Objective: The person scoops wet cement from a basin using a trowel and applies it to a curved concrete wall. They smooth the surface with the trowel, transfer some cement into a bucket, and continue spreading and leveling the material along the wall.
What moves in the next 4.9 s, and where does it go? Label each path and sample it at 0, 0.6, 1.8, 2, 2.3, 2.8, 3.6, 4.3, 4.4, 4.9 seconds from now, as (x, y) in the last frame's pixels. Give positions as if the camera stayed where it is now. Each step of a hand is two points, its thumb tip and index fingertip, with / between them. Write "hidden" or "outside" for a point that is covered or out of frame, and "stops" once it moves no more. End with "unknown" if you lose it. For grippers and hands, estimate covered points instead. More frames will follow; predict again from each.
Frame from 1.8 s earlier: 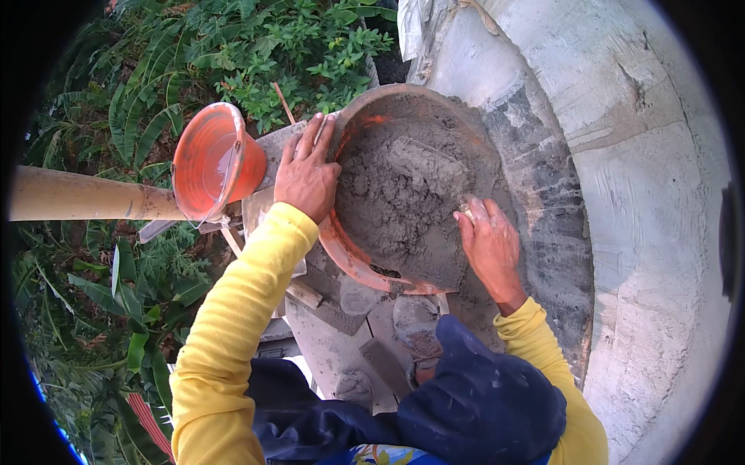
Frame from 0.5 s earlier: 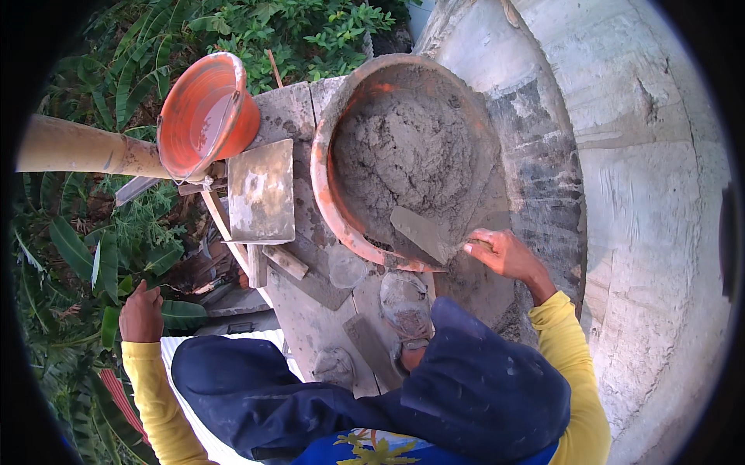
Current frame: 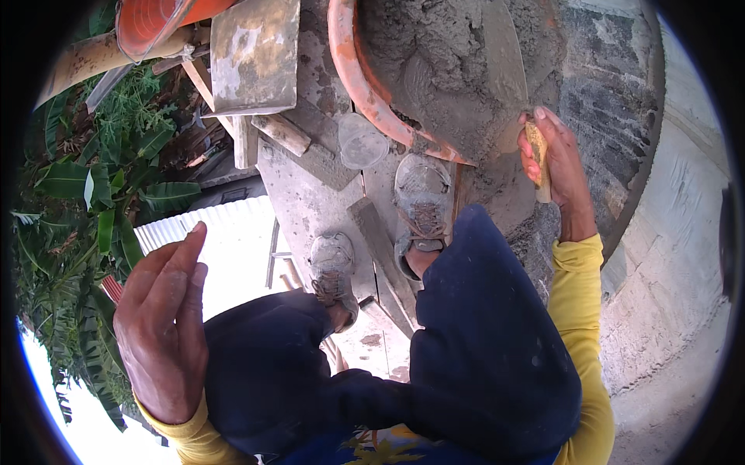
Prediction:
steel trowel with wooden handle: (514, 87) (491, 365) (429, 390) (430, 384) (439, 354) (427, 293) (446, 296) (444, 270) (471, 257) (498, 274)
cement-stained white bucket with wire handle: hidden (484, 356) (483, 347) (486, 354) (503, 361) (485, 307) (481, 323) (468, 305) (468, 307) (479, 320)
left hand: (196, 269)/(198, 231) (276, 328)/(277, 315) (447, 328)/(440, 309) (459, 332)/(455, 326) (462, 328)/(466, 317) (414, 287)/(418, 271) (427, 287)/(424, 281) (404, 269)/(405, 252) (409, 272)/(409, 254) (427, 284)/(426, 272)
right hand: (544, 113)/(523, 123) (512, 339)/(513, 337) (416, 403)/(413, 405) (418, 399)/(414, 399) (432, 376)/(434, 372) (423, 318)/(428, 310) (450, 306)/(455, 301) (447, 294)/(453, 283) (463, 281)/(468, 273) (485, 303)/(496, 292)

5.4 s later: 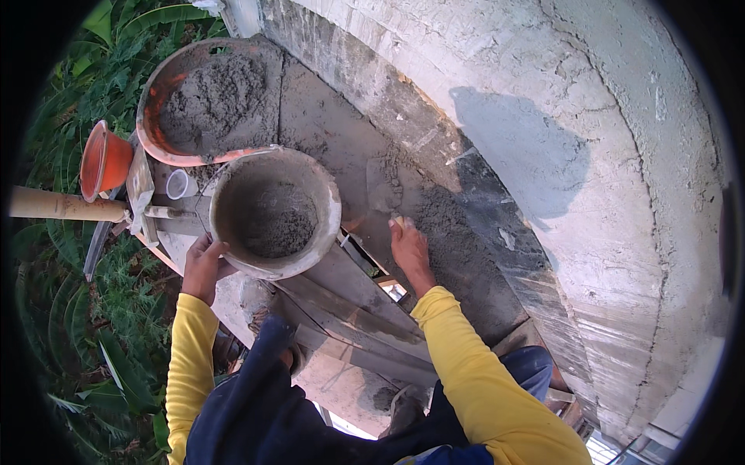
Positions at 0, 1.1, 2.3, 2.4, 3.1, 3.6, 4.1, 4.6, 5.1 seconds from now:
steel trowel with wooden handle: (388, 195) (387, 189) (369, 214) (406, 224) (409, 189) (389, 214) (394, 160) (396, 306) (426, 315)
cement-stained white bucket with wire handle: (276, 213) (263, 220) (306, 206) (300, 210) (300, 206) (284, 208) stops
left hand: (222, 243)/(228, 232) (216, 250)/(222, 239) (265, 225)/(265, 216) (256, 229)/(258, 219) (265, 225)/(259, 228) (236, 235)/(239, 226) (242, 231)/(246, 225) (238, 224)/(239, 226) (236, 225)/(237, 223)
right hand: (387, 226)/(397, 226) (399, 210)/(390, 215) (404, 261)/(417, 245) (414, 270)/(425, 258) (423, 231)/(436, 219) (408, 240)/(421, 232) (408, 195)/(423, 182) (422, 325)/(433, 316) (447, 335)/(459, 323)

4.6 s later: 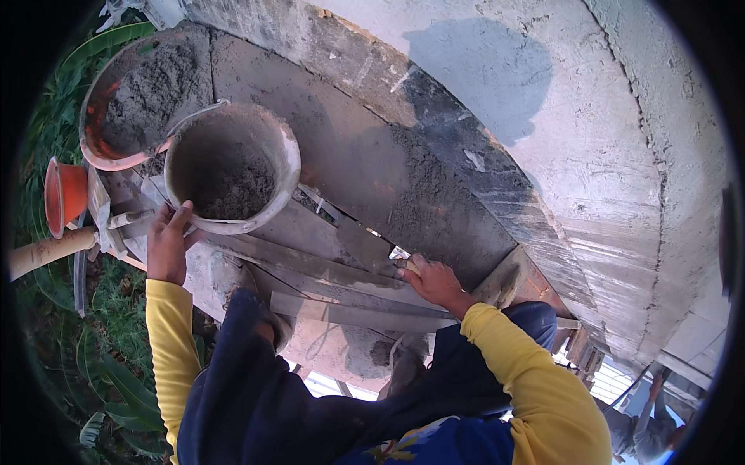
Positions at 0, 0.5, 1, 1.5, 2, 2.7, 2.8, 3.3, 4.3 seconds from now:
steel trowel with wooden handle: (372, 252) (408, 258) (417, 231) (336, 167) (420, 177) (375, 208) (342, 236) (410, 209) (401, 247)
cement-stained white bucket with wire handle: (232, 167) (232, 168) (237, 169) (238, 170) (242, 170) (235, 175) (229, 174) (229, 174) (211, 174)
left hand: (186, 202)/(190, 204) (185, 204)/(187, 202) (193, 204)/(196, 204) (198, 204)/(202, 203) (198, 204)/(201, 200) (191, 212)/(195, 210) (185, 210)/(189, 207) (184, 213)/(186, 210) (167, 215)/(170, 208)
right hand: (404, 268)/(415, 257) (434, 275)/(445, 260) (437, 245)/(451, 235) (377, 209)/(393, 193) (441, 193)/(456, 192) (395, 224)/(410, 220) (374, 260)/(390, 249) (420, 241)/(431, 238) (432, 277)/(440, 267)

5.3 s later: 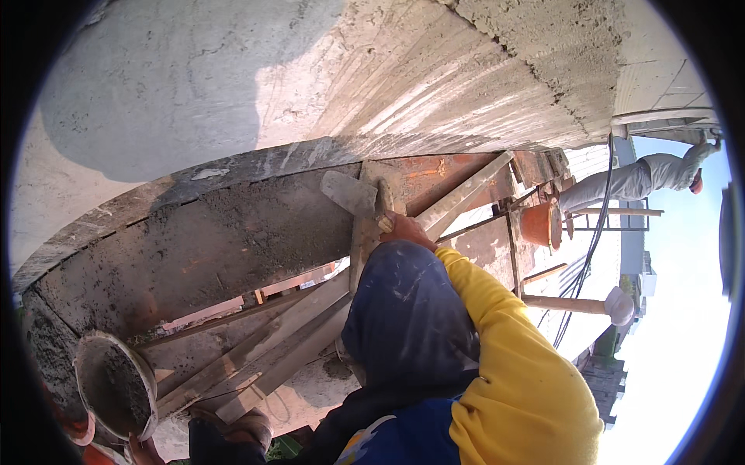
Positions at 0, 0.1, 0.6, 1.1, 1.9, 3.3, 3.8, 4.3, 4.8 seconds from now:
steel trowel with wooden handle: (356, 199) (363, 191) (464, 268) (426, 185) (361, 221) (334, 258) (363, 201) (314, 206) (282, 247)
wooden plastering float: (374, 215) (381, 209) (454, 274) (439, 277) (439, 277) hidden hidden hidden hidden
right hand: (385, 238)/(390, 217) (394, 238)/(399, 219) (446, 292)/(456, 290) (422, 197)/(426, 206) (326, 246)/(332, 248) (273, 277)/(287, 278) (325, 216)/(331, 218) (286, 245)/(294, 247) (314, 266)/(317, 250)

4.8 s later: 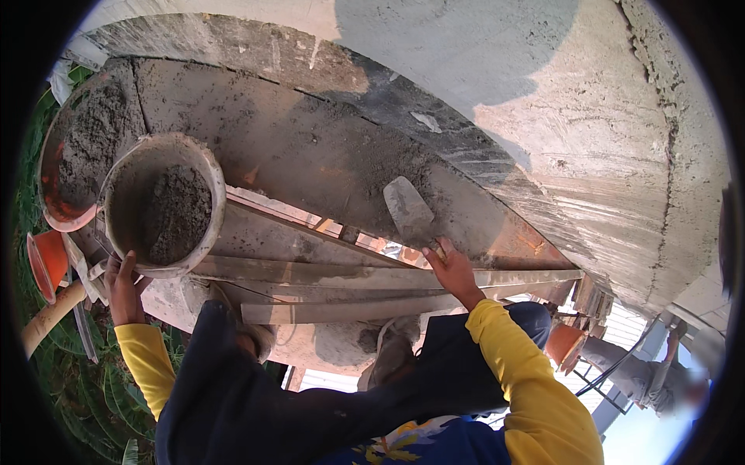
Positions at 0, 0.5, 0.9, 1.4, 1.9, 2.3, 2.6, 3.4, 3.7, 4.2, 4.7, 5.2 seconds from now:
steel trowel with wooden handle: (414, 216) (388, 247) (388, 243) (422, 177) (316, 143) (365, 183) (387, 180) (272, 134) (365, 163) (393, 173) (412, 157) (274, 146)
cement-stained white bucket with wire handle: (164, 205) (165, 203) (165, 204) (171, 201) (178, 196) (170, 203) (169, 204) (170, 209) (165, 214) (171, 203) (172, 204) (179, 202)
left hand: (129, 251)/(130, 244) (132, 253)/(133, 246) (132, 256)/(134, 247) (137, 252)/(138, 244) (142, 245)/(145, 235) (138, 254)/(141, 247) (137, 257)/(140, 250) (142, 260)/(145, 251) (142, 263)/(144, 255) (140, 256)/(143, 248) (144, 254)/(145, 245) (146, 250)/(148, 243)
right hand: (430, 250)/(437, 240) (417, 255)/(426, 244) (418, 253)/(426, 241) (438, 187)/(452, 185) (354, 184)/(364, 163) (390, 212)/(400, 195) (405, 214)/(414, 203) (290, 160)/(308, 152) (370, 183)/(373, 185) (408, 199)/(419, 191) (431, 176)/(444, 166) (317, 190)/(323, 165)

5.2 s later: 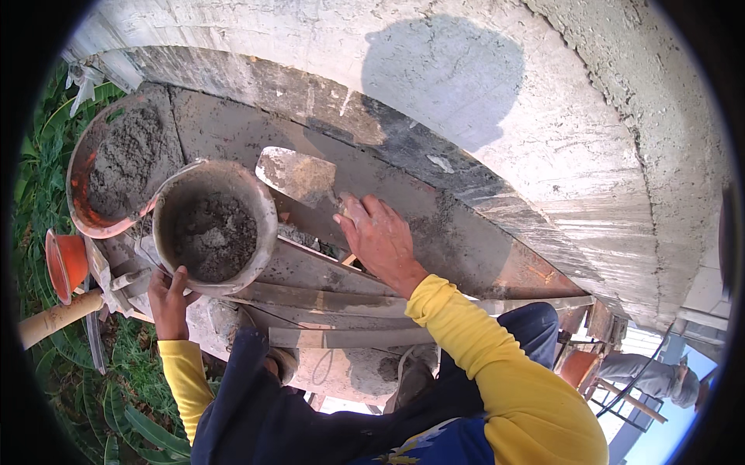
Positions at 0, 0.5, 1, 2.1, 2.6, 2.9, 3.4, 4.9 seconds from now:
steel trowel with wooden handle: (310, 184) (436, 244) (422, 200) (335, 154) (305, 221) (274, 138) (281, 138) (384, 211)
cement-stained white bucket with wire handle: (215, 227) (196, 224) (200, 224) (199, 238) (205, 237) (205, 238) (203, 240) (202, 221)
left hand: (180, 266)/(181, 261) (160, 263)/(161, 258) (167, 262)/(168, 257) (174, 281)/(175, 275) (177, 282)/(180, 278) (178, 283)/(182, 278) (178, 285)/(182, 279) (175, 264)/(170, 249)
right hand: (347, 224)/(353, 202) (454, 261)/(463, 252) (441, 215)/(454, 207) (360, 173)/(369, 160) (325, 221)/(331, 209) (289, 153)/(302, 150) (291, 149)/(305, 147) (390, 240)/(397, 238)

